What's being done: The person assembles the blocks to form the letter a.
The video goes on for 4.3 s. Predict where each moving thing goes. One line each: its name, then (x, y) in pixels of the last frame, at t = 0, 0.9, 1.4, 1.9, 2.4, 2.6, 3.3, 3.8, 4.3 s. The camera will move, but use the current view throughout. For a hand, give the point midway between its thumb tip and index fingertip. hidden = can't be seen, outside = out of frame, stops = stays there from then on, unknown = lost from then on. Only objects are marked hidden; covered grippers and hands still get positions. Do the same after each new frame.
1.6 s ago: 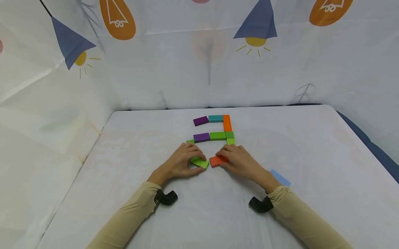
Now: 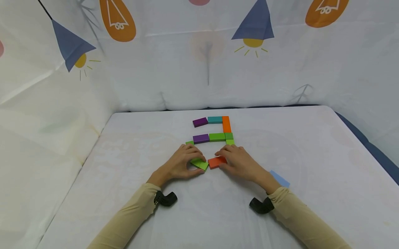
left hand: (205, 169) (205, 169) (205, 165) (210, 154) (221, 163) (221, 164) stops
right hand: (219, 163) (239, 159) (242, 163) (245, 164) (246, 165) (246, 165) (245, 166) (243, 165) (241, 165)

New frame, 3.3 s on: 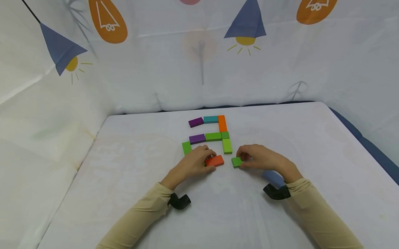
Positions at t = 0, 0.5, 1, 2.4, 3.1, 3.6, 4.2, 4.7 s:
left hand: (216, 165) (216, 165) (217, 166) (217, 167) (219, 167) (213, 165) (199, 169) (197, 159)

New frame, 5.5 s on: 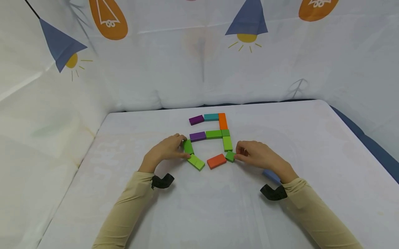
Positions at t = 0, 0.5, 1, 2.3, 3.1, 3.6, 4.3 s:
left hand: (188, 150) (190, 150) (199, 167) (202, 167) (202, 167) (200, 160) (199, 168)

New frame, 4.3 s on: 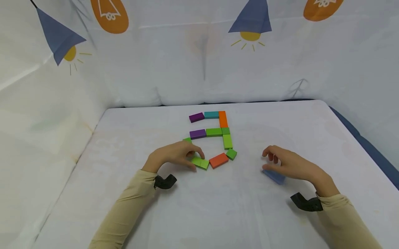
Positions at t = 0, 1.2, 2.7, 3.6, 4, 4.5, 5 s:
light blue rectangular block: (274, 175) (274, 175) (275, 176) (261, 169) (254, 165) (245, 163) hidden
left hand: (199, 166) (205, 160) (207, 164) (205, 162) (197, 154) (194, 149) unknown
right hand: (265, 165) (274, 177) (273, 177) (260, 170) (253, 167) (245, 165) unknown

